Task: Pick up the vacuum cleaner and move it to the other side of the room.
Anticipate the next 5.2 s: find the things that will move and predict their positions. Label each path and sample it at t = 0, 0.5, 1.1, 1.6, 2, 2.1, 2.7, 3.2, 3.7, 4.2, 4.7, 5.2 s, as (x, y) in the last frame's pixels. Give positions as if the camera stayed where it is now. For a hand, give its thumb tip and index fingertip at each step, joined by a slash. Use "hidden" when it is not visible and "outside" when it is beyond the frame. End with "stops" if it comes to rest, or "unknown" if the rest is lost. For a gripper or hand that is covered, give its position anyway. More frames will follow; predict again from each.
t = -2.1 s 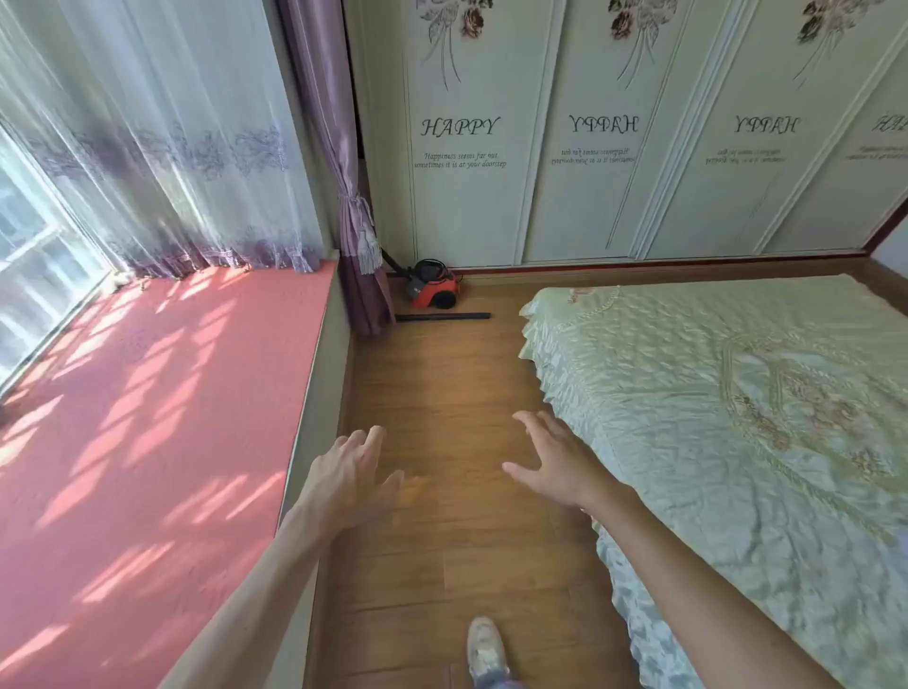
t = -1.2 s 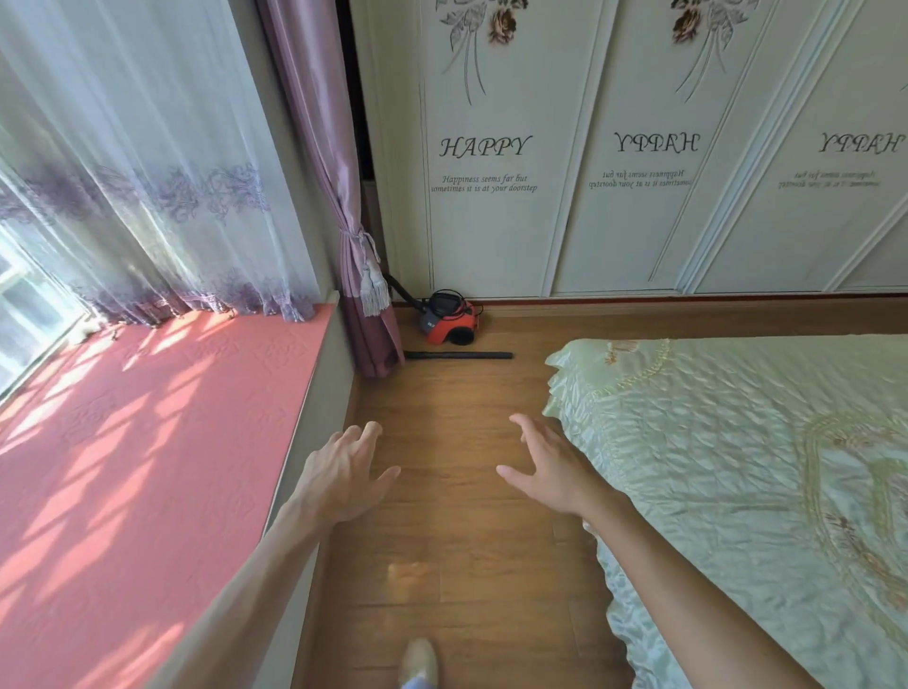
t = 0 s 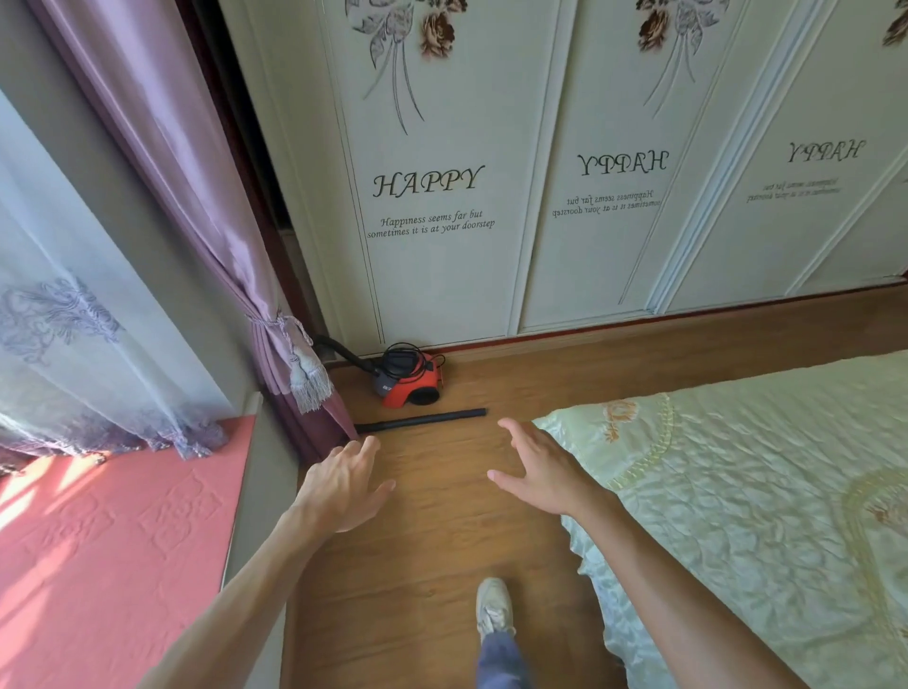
black vacuum hose with tube: (369, 428) (369, 428) (369, 428) (369, 428) (369, 428) (369, 428) (369, 428) (369, 428) (369, 428) (406, 424) (400, 427) (403, 405)
left hand: (394, 474)/(376, 442) (433, 351)/(417, 327) (411, 307)/(396, 296) (376, 271)/(364, 264) (371, 266)/(359, 262) (372, 266)/(358, 263) (382, 285)/(370, 291) (392, 352)/(379, 358) (405, 401)/(394, 405) (409, 418)/(402, 432) (406, 417)/(399, 431) (412, 401)/(404, 407)
right hand: (488, 466)/(500, 416) (509, 338)/(514, 312) (469, 299)/(471, 283) (421, 264)/(423, 253) (412, 253)/(412, 245) (412, 254)/(410, 246) (410, 271)/(402, 267) (411, 335)/(404, 324) (407, 374)/(399, 348) (406, 386)/(399, 355) (403, 373)/(397, 350) (400, 365)/(395, 355)

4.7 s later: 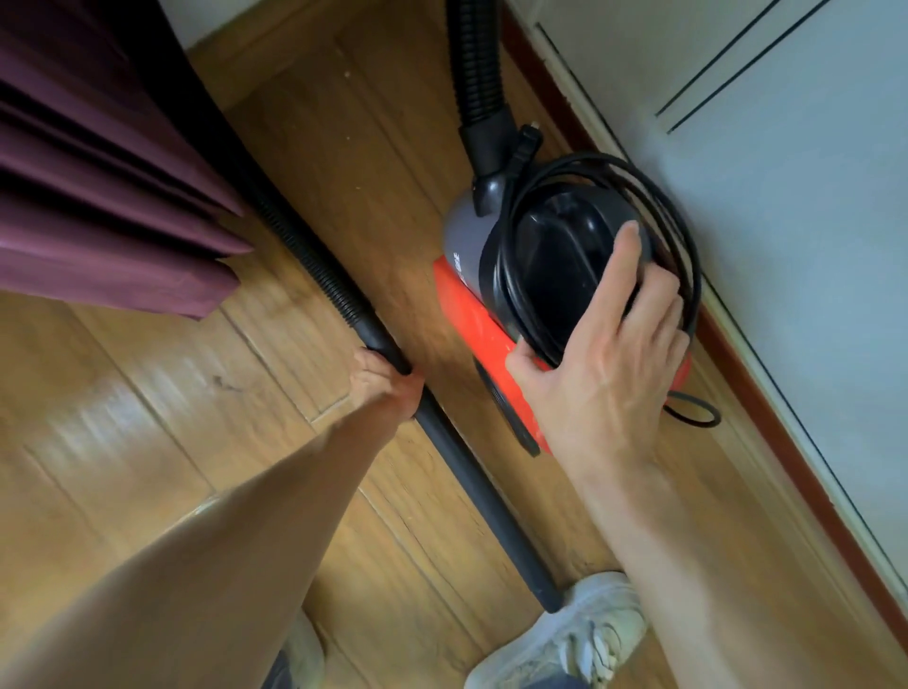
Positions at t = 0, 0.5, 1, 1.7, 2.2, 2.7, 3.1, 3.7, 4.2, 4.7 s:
red and black vacuum cleaner: (560, 291) (555, 322) (561, 338) (488, 531) outside outside hidden hidden hidden hidden
black vacuum hose with tube: (393, 358) (418, 372) (410, 411) (248, 563) outside hidden hidden hidden hidden hidden
black power plug with cord: (526, 142) (539, 128) (562, 150) (588, 341) hidden hidden hidden hidden hidden hidden
left hand: (424, 365)/(379, 364) (451, 399)/(416, 377) (444, 454)/(409, 422) (288, 653)/(235, 597) outside unknown
right hand: (528, 332)/(640, 240) (558, 304)/(605, 243) (590, 343)/(586, 323) (477, 680)/(527, 587) unknown

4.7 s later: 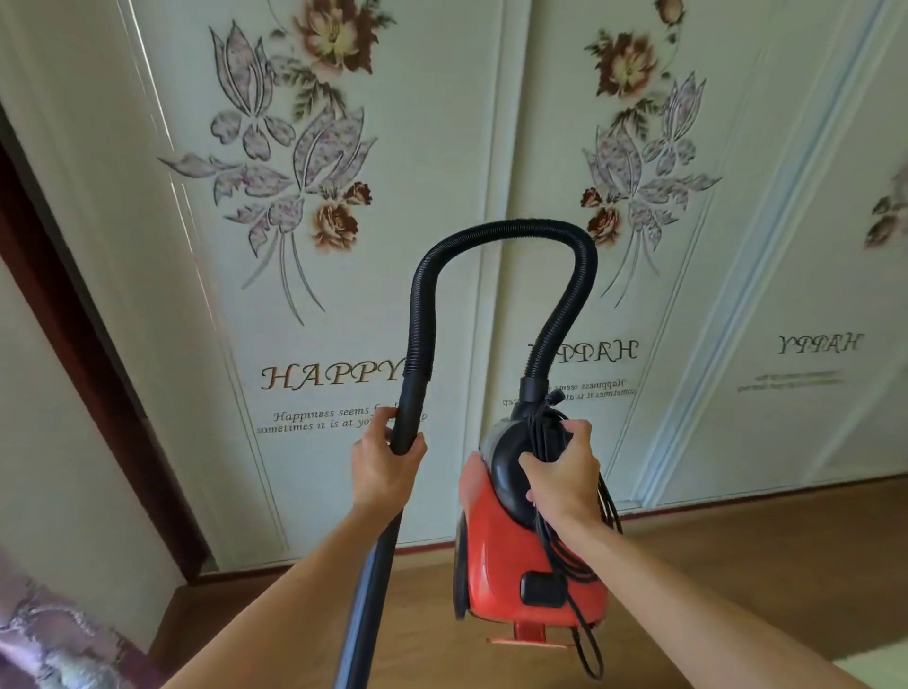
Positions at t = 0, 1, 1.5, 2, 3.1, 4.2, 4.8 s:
red and black vacuum cleaner: (528, 526) (642, 469) (718, 445) (789, 445) outside outside outside
black vacuum hose with tube: (407, 422) (584, 350) (674, 342) (748, 343) outside outside outside
black power plug with cord: (555, 398) (722, 389) (808, 383) (883, 390) outside outside outside
left hand: (419, 435)/(404, 418) (588, 362)/(584, 345) (678, 354)/(676, 340) (757, 351)/(752, 337) outside outside outside
right hand: (531, 458)/(553, 431) (676, 423)/(709, 413) (754, 410)/(784, 405) (820, 412)/(859, 409) outside outside outside

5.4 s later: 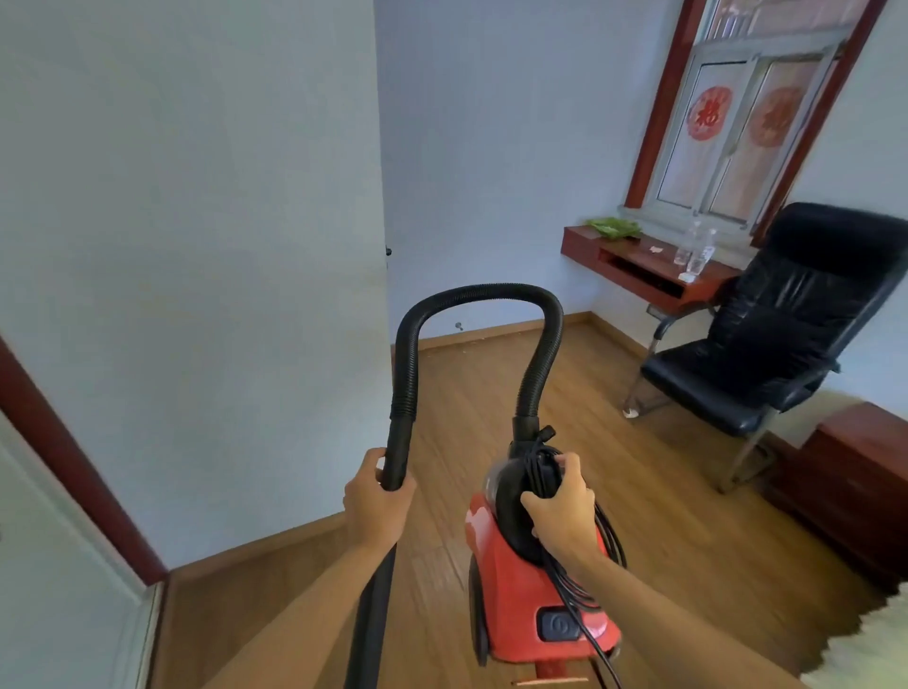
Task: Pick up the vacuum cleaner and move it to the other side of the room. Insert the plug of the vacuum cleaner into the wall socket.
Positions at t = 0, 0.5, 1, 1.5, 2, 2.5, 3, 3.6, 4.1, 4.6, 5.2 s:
red and black vacuum cleaner: (536, 561) (549, 483) (580, 431) (616, 391) (618, 369) (602, 357) (582, 363) (575, 390) (566, 410) (561, 423) (560, 421)
black vacuum hose with tube: (397, 457) (470, 364) (523, 327) (568, 299) (576, 285) (560, 292) (547, 318) (541, 355) (529, 386) (521, 401) (514, 423)
black power plug with cord: (545, 435) (564, 376) (600, 340) (630, 311) (629, 297) (602, 295) (581, 309) (566, 344) (556, 367) (552, 380) (551, 379)
left hand: (414, 472)/(396, 454) (481, 390)/(473, 378) (528, 355)/(522, 345) (570, 324)/(566, 316) (577, 309)/(574, 301) (563, 311)/(559, 306) (549, 332)/(541, 328) (544, 363)/(536, 363) (533, 393)/(521, 392) (524, 407)/(515, 407) (518, 429)/(509, 428)
right hand: (531, 498)/(547, 469) (548, 416)/(563, 400) (584, 370)/(597, 356) (618, 338)/(629, 325) (620, 320)/(629, 307) (602, 314)/(604, 302) (584, 325)/(585, 314) (572, 357)/(571, 350) (561, 381)/(561, 374) (557, 394)/(558, 387) (553, 392)/(554, 385)

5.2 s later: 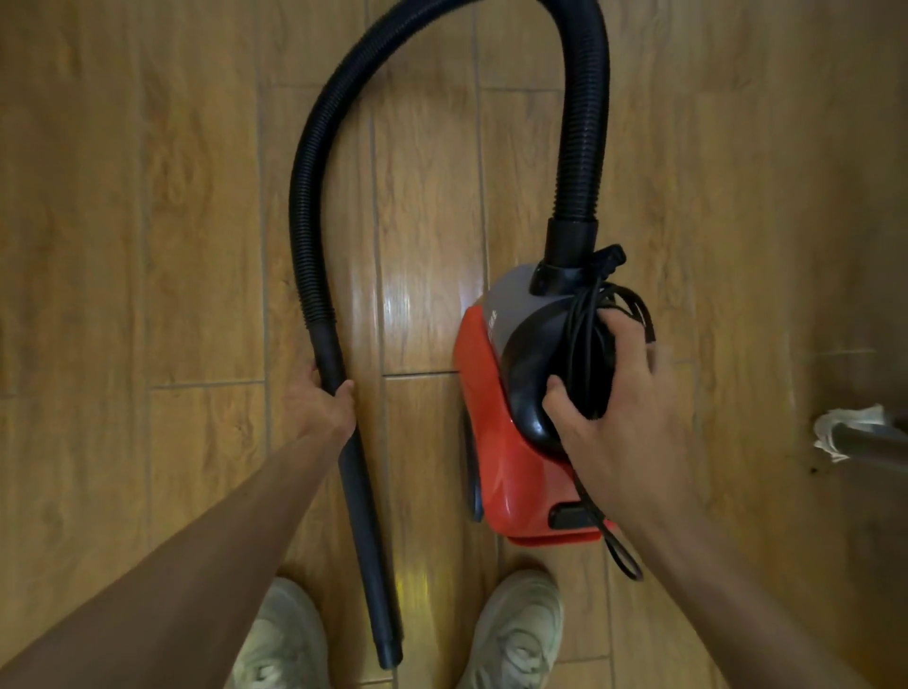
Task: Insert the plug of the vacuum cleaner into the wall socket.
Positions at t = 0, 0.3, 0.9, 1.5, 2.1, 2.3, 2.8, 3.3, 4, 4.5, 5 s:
red and black vacuum cleaner: (546, 405) (561, 391) (561, 391) (561, 391) (561, 391) (561, 391) (561, 391) (561, 391) hidden hidden hidden
black vacuum hose with tube: (331, 365) (333, 364) (326, 373) (164, 447) (164, 447) (164, 447) (164, 447) hidden hidden hidden hidden
black power plug with cord: (607, 260) (607, 259) (599, 207) hidden hidden hidden hidden hidden hidden hidden hidden
left hand: (353, 379)/(328, 356) (352, 380)/(325, 358) (351, 383)/(310, 366) (732, 511)/(759, 462) unknown
right hand: (546, 376)/(593, 310) (564, 243)/(646, 209) (595, 214)/(618, 201) unknown

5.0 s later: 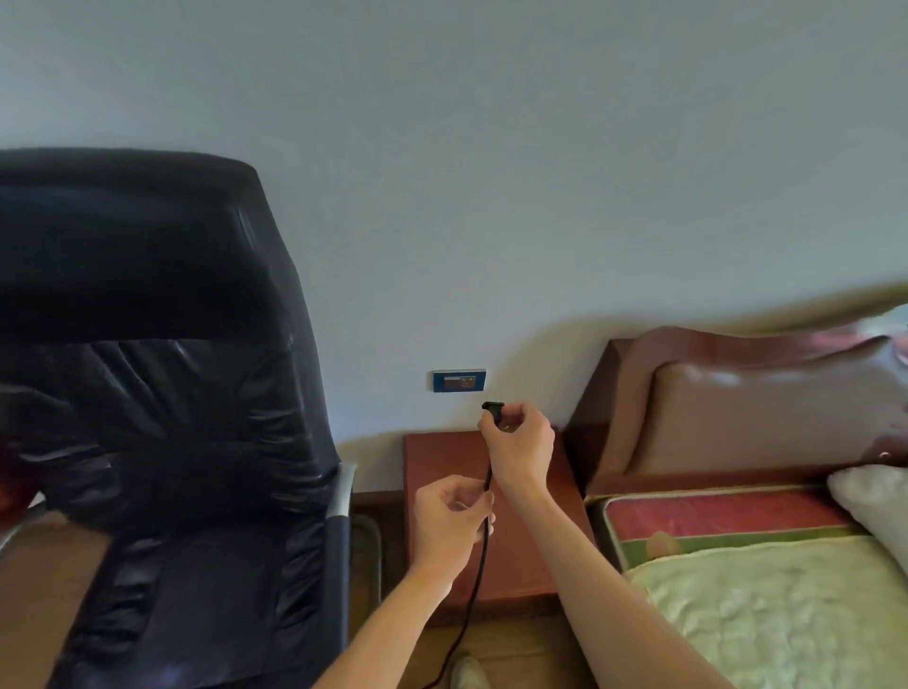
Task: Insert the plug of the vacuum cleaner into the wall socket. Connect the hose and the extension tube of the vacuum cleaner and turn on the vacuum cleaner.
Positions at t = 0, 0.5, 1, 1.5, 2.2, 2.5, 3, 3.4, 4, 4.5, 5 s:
black power plug with cord: (494, 411) (482, 383) (469, 387) (469, 386) (468, 382) (468, 381) (467, 383) (467, 383) (467, 383) (467, 383) hidden
left hand: (493, 495)/(494, 489) (489, 436)/(490, 435) (477, 431)/(477, 428) (476, 432)/(474, 431) (474, 427)/(473, 426) (473, 425)/(471, 422) (449, 455)/(432, 430) (421, 490)/(403, 457) (256, 681)/(226, 624) outside unknown
right hand: (488, 414)/(497, 417) (477, 386)/(485, 389) (465, 388)/(473, 391) (466, 390)/(474, 391) (465, 382)/(473, 388) (465, 382)/(473, 385) (484, 450)/(486, 425) (467, 476)/(466, 439) (398, 610)/(394, 534) outside/(217, 671) outside

